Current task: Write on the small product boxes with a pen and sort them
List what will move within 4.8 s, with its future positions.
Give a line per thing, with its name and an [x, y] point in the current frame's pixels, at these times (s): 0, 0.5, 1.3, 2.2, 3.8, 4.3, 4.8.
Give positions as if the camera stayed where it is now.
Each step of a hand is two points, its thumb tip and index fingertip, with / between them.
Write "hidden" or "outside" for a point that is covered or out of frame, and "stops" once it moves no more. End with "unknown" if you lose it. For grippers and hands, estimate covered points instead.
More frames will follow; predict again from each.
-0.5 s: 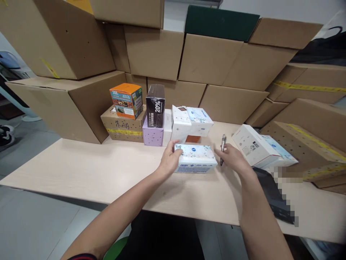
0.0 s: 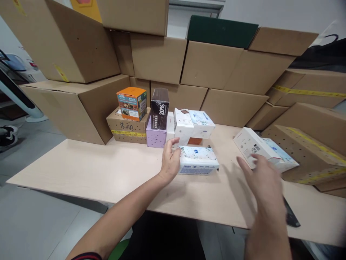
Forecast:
white and blue floral tissue pack: [198, 160] [186, 157] [186, 157] [186, 157] [186, 157] [186, 157] [200, 160]
black handheld scanner phone: [288, 210] [265, 191] [213, 180] [201, 173] [238, 179] [263, 191] [285, 201]
left hand: [177, 149]/[179, 140] [212, 210]/[217, 209] [195, 156]/[216, 164] [192, 156]/[211, 161] [203, 166]/[216, 169] [197, 166]/[201, 152] [193, 169]/[193, 149]
right hand: [241, 157]/[251, 156] [255, 190]/[279, 193] [204, 190]/[235, 178] [201, 184]/[229, 171] [227, 187]/[264, 180] unknown

